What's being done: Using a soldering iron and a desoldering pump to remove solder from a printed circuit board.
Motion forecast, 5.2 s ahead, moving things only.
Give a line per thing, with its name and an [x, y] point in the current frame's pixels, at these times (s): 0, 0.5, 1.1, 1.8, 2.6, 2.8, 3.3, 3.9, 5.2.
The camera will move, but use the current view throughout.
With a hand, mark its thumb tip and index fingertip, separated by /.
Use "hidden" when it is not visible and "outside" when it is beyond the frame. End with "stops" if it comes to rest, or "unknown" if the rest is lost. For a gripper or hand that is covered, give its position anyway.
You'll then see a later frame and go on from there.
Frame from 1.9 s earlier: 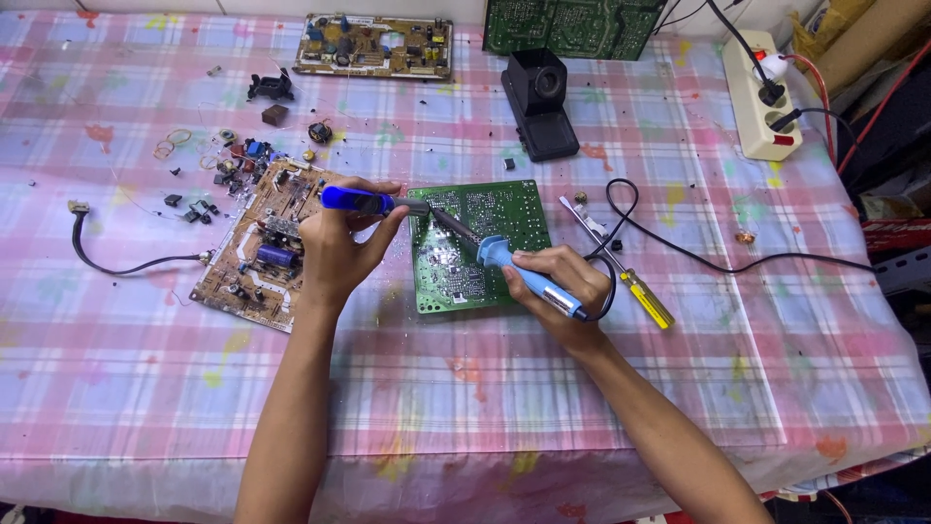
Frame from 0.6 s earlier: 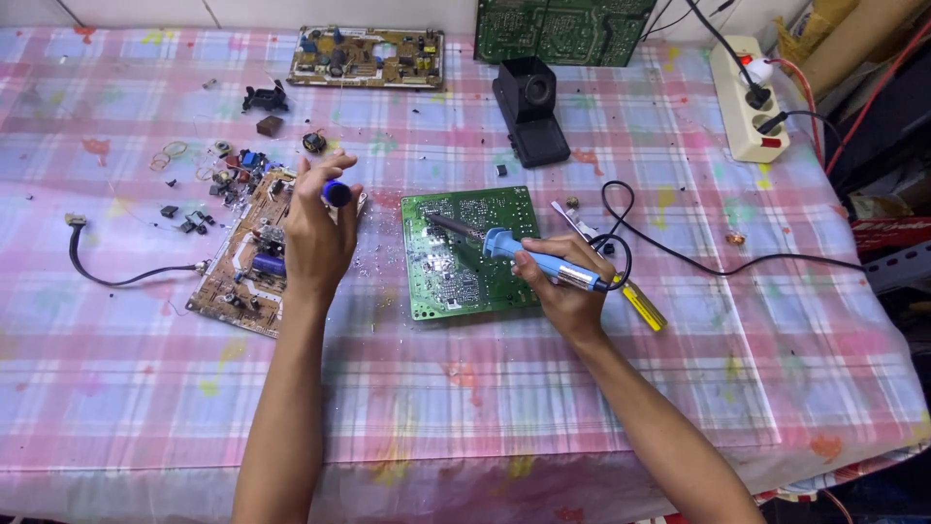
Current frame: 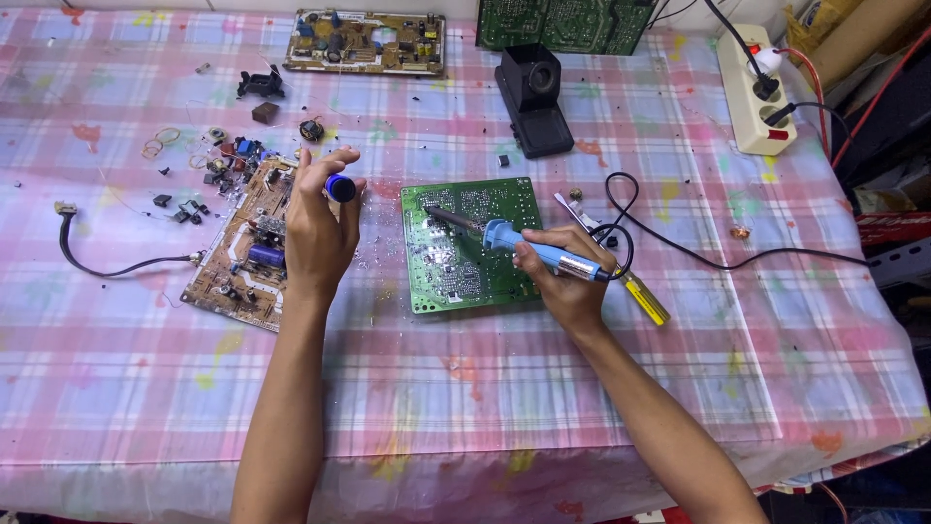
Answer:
light blue soldering iron: [516, 242] [516, 245] [515, 244] [515, 245] [516, 247] [517, 241] [519, 237] [463, 116] [457, 113]
blue and silver desoldering pump: [343, 189] [305, 203] [295, 205] [303, 185] [336, 182] [346, 183] [339, 184] [343, 184] [353, 189]
left hand: [366, 182]/[345, 168] [241, 192]/[312, 201] [274, 183]/[243, 184] [330, 172]/[302, 162] [352, 176]/[323, 158] [365, 180]/[336, 164] [358, 180]/[332, 161] [363, 182]/[340, 167] [378, 188]/[353, 169]
right hand: [517, 241]/[523, 235] [512, 248]/[519, 245] [513, 246]/[520, 244] [511, 248]/[518, 246] [510, 249]/[515, 245] [512, 245]/[520, 241] [518, 239]/[525, 233] [455, 107]/[464, 115] [454, 119]/[455, 107]

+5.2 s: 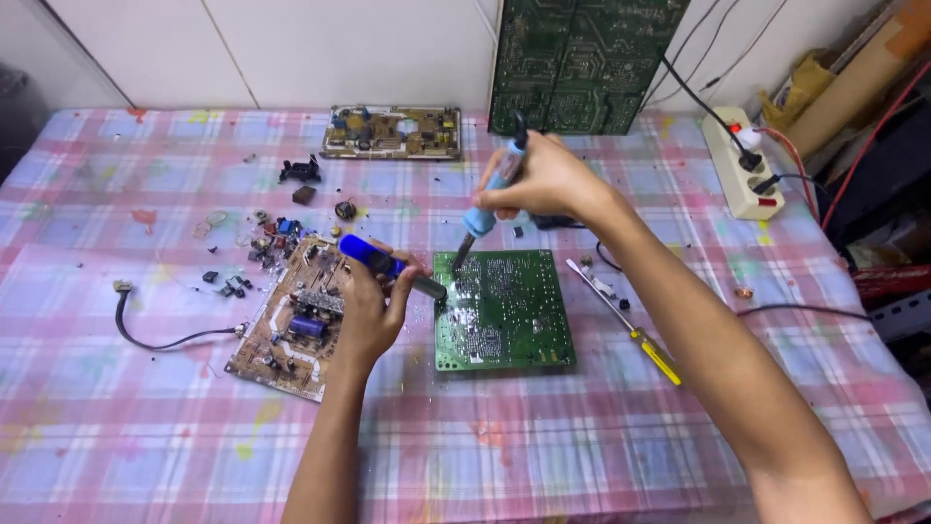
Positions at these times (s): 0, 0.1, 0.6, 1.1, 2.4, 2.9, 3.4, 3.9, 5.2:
light blue soldering iron: [487, 204] [482, 197] [486, 205] [517, 226] [542, 280] [479, 196] [472, 200] [461, 196] [644, 206]
blue and silver desoldering pump: [394, 268] [397, 268] [393, 271] [393, 271] [391, 268] [388, 267] [387, 266] [385, 265] [426, 278]
left hand: [417, 267]/[395, 250] [416, 268]/[395, 251] [412, 268]/[392, 252] [408, 267]/[390, 258] [411, 264]/[390, 250] [406, 263]/[387, 252] [407, 262]/[386, 250] [404, 260]/[386, 248] [435, 281]/[436, 266]
right hand: [485, 209]/[485, 199] [477, 198]/[482, 195] [477, 199]/[487, 202] [510, 214]/[516, 216] [540, 273]/[544, 272] [471, 196]/[482, 187] [463, 203]/[475, 204] [447, 193]/[464, 188] [648, 195]/[653, 196]

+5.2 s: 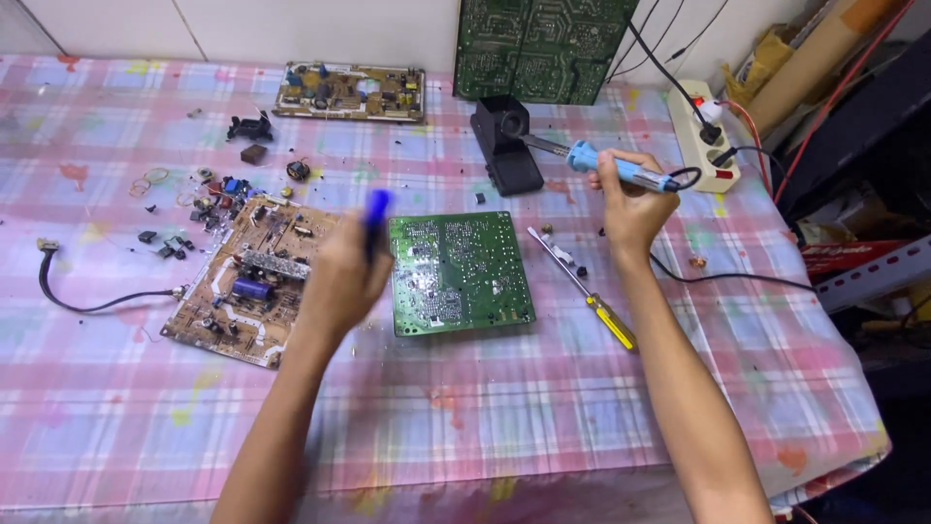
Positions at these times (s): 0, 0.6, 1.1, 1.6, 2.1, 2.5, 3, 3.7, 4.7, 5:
light blue soldering iron: [596, 162] [548, 171] stops
blue and silver desoldering pump: [372, 233] [430, 305] [400, 156] [407, 144] [408, 156] [402, 208] [384, 358] [410, 277] [398, 358] [394, 324]
small green circuit board: [460, 272] [460, 258] [456, 200] [461, 189] [461, 183] [458, 215] [435, 286] [447, 262] [439, 278] [441, 274]
yellow-handled screwdriver: [588, 294] [588, 294] [593, 303] [542, 311] [439, 305] [547, 331] [584, 332] [607, 320] [570, 315] [566, 308]
left hand: [382, 236]/[382, 220] [451, 296]/[470, 285] [420, 153]/[436, 129] [431, 137]/[435, 120] [440, 127]/[441, 121] [429, 214]/[432, 193] [419, 343]/[423, 340] [429, 267]/[441, 255] [429, 339]/[435, 335] [429, 326]/[430, 305]
right hand: [601, 151]/[606, 153] [539, 179]/[552, 163] [578, 325]/[590, 296] [555, 336]/[546, 315] [438, 330]/[433, 312] [548, 339]/[543, 323] [585, 356]/[575, 327] [604, 343]/[599, 317] [571, 333]/[561, 313] [556, 313]/[563, 275]

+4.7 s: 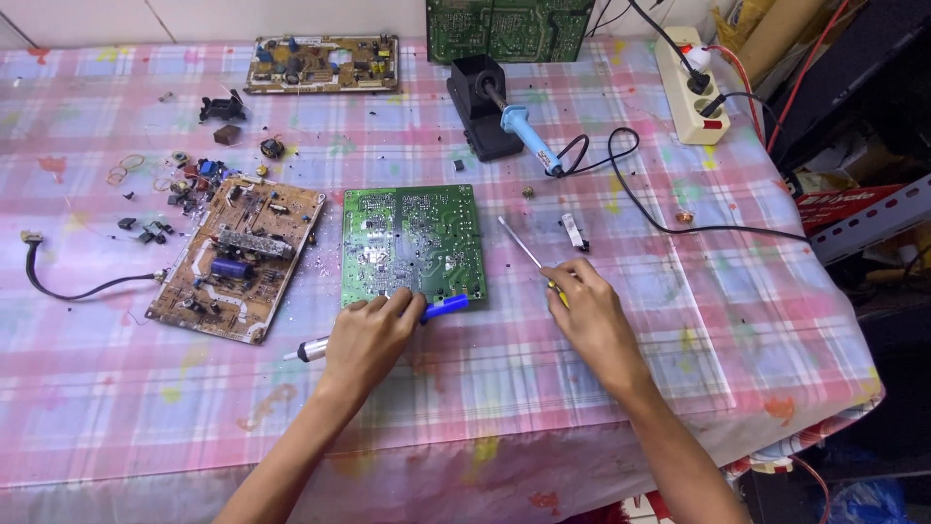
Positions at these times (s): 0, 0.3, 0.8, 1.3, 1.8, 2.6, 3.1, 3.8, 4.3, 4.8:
blue and silver desoldering pump: [378, 329] [370, 295] [405, 304] [450, 388] [438, 381] [265, 295] [338, 186] [414, 268] [366, 212] [408, 259]
small green circuit board: [413, 247] [411, 242] [416, 239] [409, 239] [409, 239] [409, 239] [409, 239] [415, 240] [413, 197] [422, 223]
yellow-handled screwdriver: [547, 277] [544, 271] [543, 273] [543, 273] [543, 273] [543, 273] [543, 273] [564, 233] [576, 239] [576, 239]
small round brass-coloured component: [528, 191] [528, 191] [528, 193] hidden hidden hidden [319, 261] stops
left hand: [409, 309]/[415, 305] [405, 295]/[404, 274] [426, 297]/[440, 290] [492, 384]/[479, 384] [484, 380]/[466, 377] [322, 243]/[317, 240] [356, 174]/[350, 162] [433, 298]/[441, 269] [406, 186]/[416, 192] [437, 260]/[442, 266]
right hand: [551, 295]/[540, 276] [536, 277]/[542, 238] [528, 208]/[528, 185] [516, 200]/[517, 194] [350, 192]/[344, 174] [314, 396]/[324, 386] [516, 205]/[522, 189] [560, 241]/[556, 224] [513, 249]/[507, 242] [582, 206]/[567, 198]

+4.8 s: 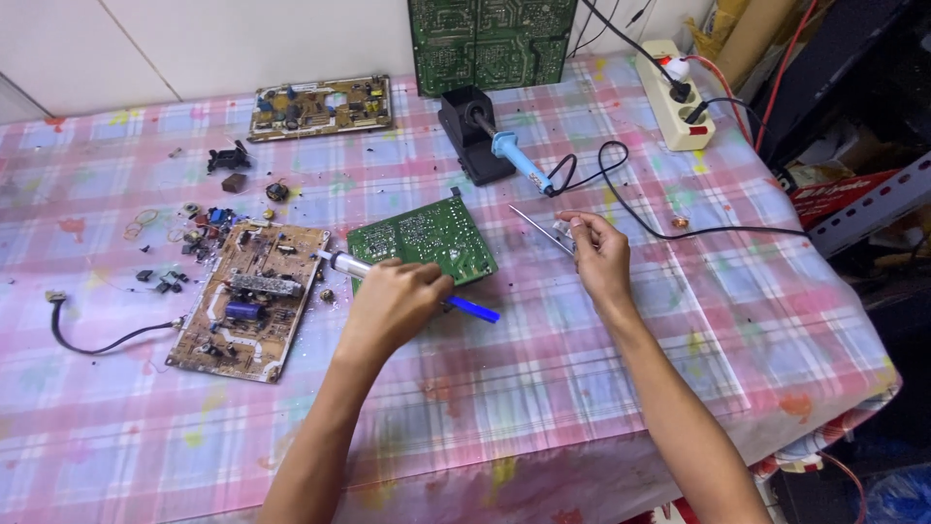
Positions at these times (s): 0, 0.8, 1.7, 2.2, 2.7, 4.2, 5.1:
light blue soldering iron: [512, 151] [517, 147] [538, 218] [536, 219] [532, 236] [515, 212] [507, 233]
blue and silver desoldering pump: [410, 287] [395, 264] [357, 225] [379, 228] [384, 227] [387, 243] [357, 223]
small green circuit board: [422, 250] [413, 242] [382, 239] stops
left hand: [438, 286]/[443, 291] [433, 265]/[422, 256] [367, 217]/[363, 216] [395, 228]/[381, 217] [401, 226]/[386, 216] [414, 232]/[403, 215] [378, 219]/[360, 209]
right hand: [574, 221]/[559, 214] [511, 156]/[523, 141] [556, 203]/[557, 204] [557, 205]/[554, 205] [551, 230]/[544, 228] [525, 214]/[528, 204] [515, 226]/[514, 221]

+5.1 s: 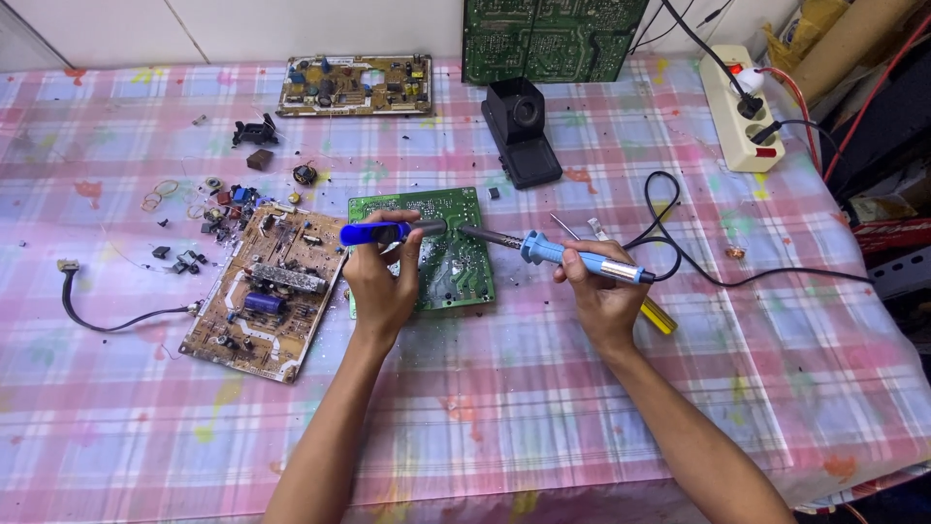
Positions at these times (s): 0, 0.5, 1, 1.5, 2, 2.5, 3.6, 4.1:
left hand: [418, 228]/[401, 216] [421, 228]/[406, 216] [426, 230]/[408, 218] [426, 230]/[409, 218] [431, 233]/[413, 222] [432, 232]/[415, 222] [435, 234]/[417, 224] [436, 238]/[420, 229]
right hand: [568, 251]/[566, 244] [571, 246]/[566, 242] [582, 237]/[579, 238] [576, 239]/[576, 237] [576, 237]/[575, 237] [574, 237]/[575, 235] [572, 241]/[574, 241] [557, 260]/[559, 253]

